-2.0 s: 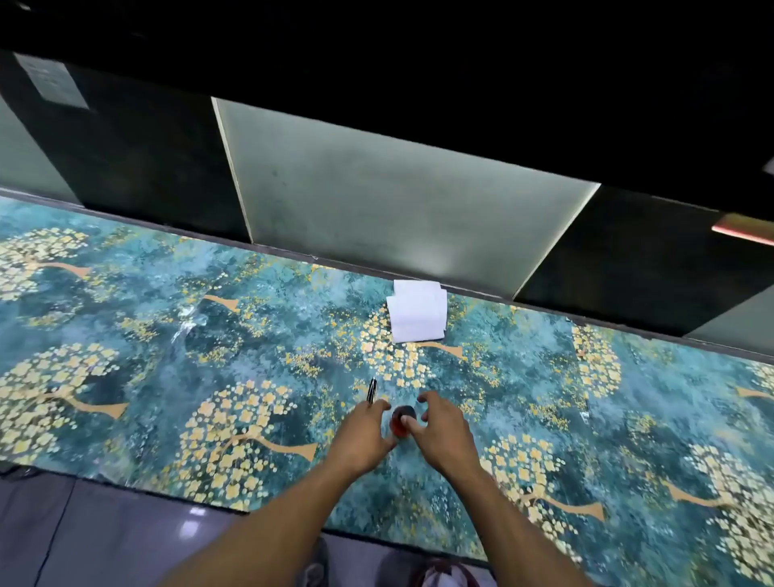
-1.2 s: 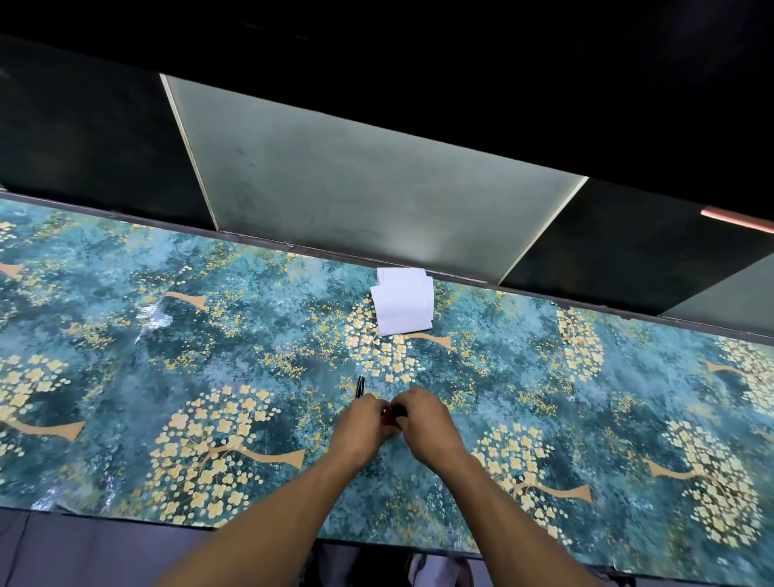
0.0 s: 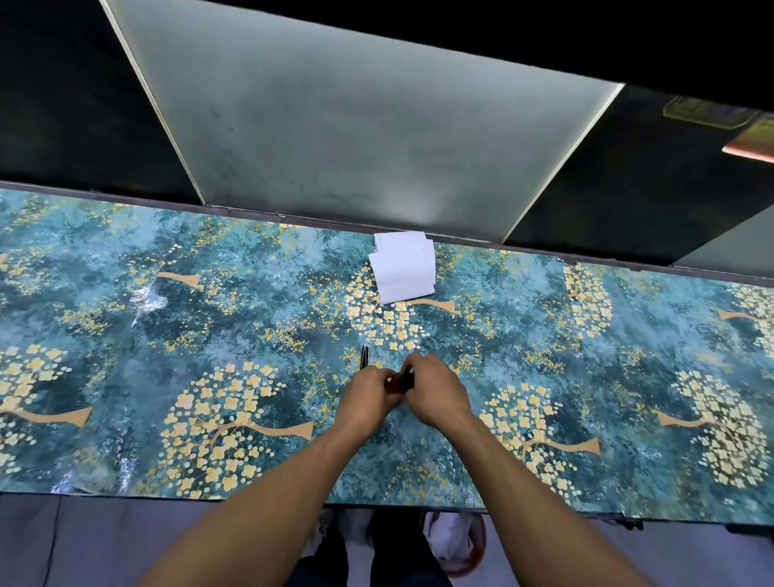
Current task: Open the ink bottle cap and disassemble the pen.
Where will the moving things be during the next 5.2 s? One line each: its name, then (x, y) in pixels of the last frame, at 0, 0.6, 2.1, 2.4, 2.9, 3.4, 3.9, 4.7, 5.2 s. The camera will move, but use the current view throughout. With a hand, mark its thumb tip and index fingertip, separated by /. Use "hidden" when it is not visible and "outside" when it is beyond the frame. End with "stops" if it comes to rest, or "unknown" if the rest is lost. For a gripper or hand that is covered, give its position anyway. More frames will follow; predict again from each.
black ink bottle cap: (405, 380) (406, 379) (427, 364) (443, 392) (435, 396) stops
black pen cap with silver clip: (364, 357) (364, 357) (364, 357) (364, 357) (364, 357) (348, 358) (363, 349) (378, 335) (381, 338)
black pen barrel: hidden hidden hidden hidden hidden (347, 406) (359, 400) (367, 404) (366, 409)
left hand: (401, 395)/(402, 380) (401, 396)/(402, 381) (406, 398)/(399, 378) (405, 397)/(395, 374) (385, 395)/(371, 373) (353, 387)/(342, 384) (360, 380)/(361, 381) (376, 378)/(376, 382) (378, 384)/(378, 386)
right hand: (406, 386)/(408, 373) (401, 387)/(402, 374) (423, 376)/(423, 363) (441, 403)/(443, 389) (430, 375)/(445, 366) (411, 349)/(421, 345) (394, 337)/(403, 334) (379, 338)/(375, 342) (373, 342)/(375, 335)

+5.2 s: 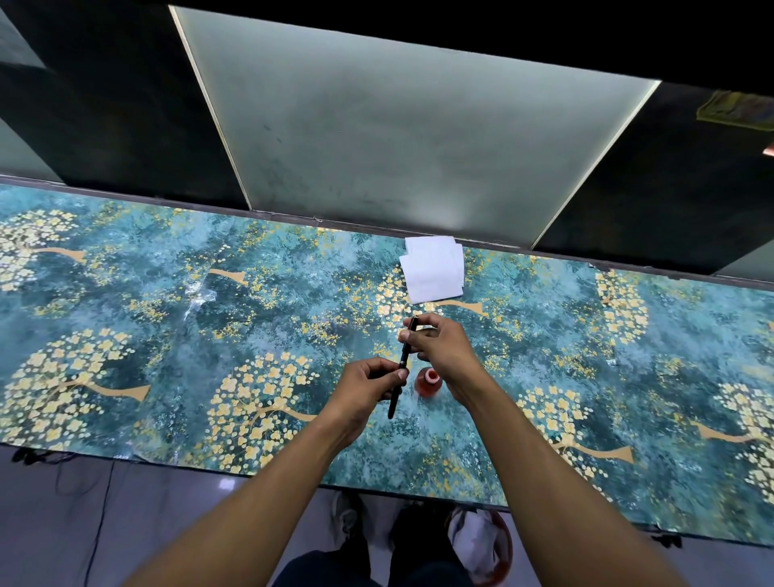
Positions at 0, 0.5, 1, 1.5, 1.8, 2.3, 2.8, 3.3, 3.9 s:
black pen cap with silver clip: (410, 332) (411, 328) (410, 350) hidden hidden hidden hidden hidden hidden
black pen barrel: (394, 397) (372, 404) (371, 403) (384, 385) (394, 385) (389, 385) (386, 393) (357, 411) (396, 379)
black pen nib section: hidden (381, 358) (380, 357) (392, 340) (405, 339) (399, 342) (407, 337) (392, 349) hidden
left hand: (406, 374)/(406, 376) (381, 382)/(381, 383) (382, 377)/(382, 377) (394, 360)/(395, 364) (405, 359)/(407, 362) (399, 362)/(402, 362) (396, 369)/(399, 370) (363, 385)/(366, 385) (382, 358)/(381, 359)
right hand: (402, 334)/(404, 327) (406, 330)/(416, 320) (415, 347)/(420, 338) (399, 328)/(404, 338) (399, 334)/(408, 342) (400, 339)/(400, 336) (403, 335)/(408, 323) (395, 349)/(394, 335) (386, 362)/(393, 357)

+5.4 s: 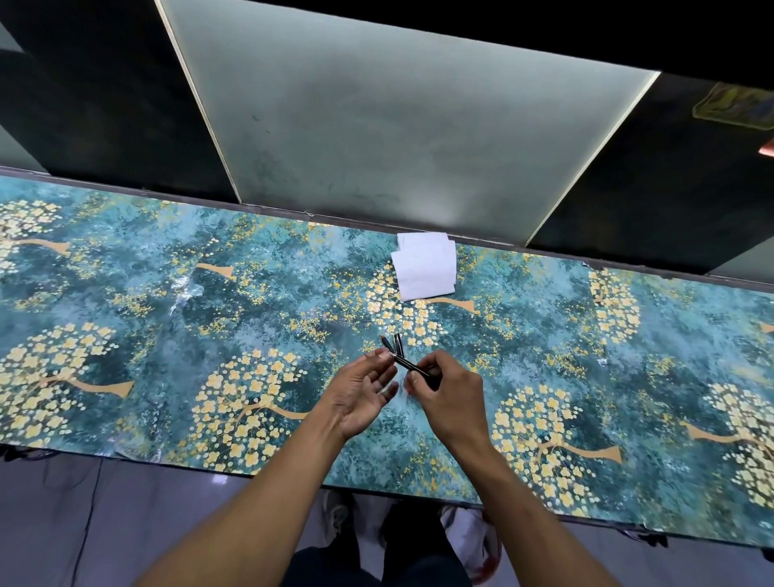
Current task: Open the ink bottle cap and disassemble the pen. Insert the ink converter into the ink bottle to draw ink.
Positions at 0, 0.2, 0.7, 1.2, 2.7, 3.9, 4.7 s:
black pen barrel: (417, 370) (406, 378) (381, 396) (375, 390) stops
ink converter with red end: (389, 353) (382, 357) (348, 356) (354, 378) (434, 390) (431, 381) (428, 381)
left hand: (392, 356)/(389, 355) (386, 357)/(379, 353) (341, 348)/(333, 342) (348, 365)/(343, 359) (435, 387)/(434, 392) (434, 375)/(437, 384) (432, 381)/(434, 387)
right hand: (411, 374)/(417, 372) (403, 381)/(410, 381) (381, 398)/(390, 402) (375, 389)/(387, 397) (450, 390)/(439, 408) (440, 374)/(433, 396) (431, 374)/(437, 393)

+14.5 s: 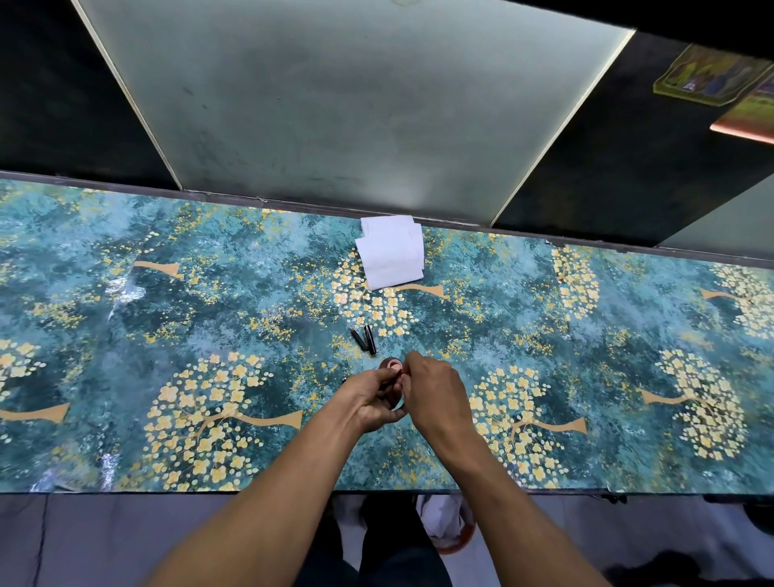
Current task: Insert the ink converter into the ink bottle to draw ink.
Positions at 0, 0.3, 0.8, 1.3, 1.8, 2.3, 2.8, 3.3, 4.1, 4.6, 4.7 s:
right hand: (407, 369)/(409, 369) (410, 366)/(415, 367) (408, 371)/(410, 369) (405, 368)/(411, 364) (407, 362)/(414, 366) (412, 363)/(415, 367) (409, 367)/(412, 371) (416, 363)/(419, 387) (416, 381)/(414, 412) (424, 370)/(422, 399) (424, 368)/(422, 396)

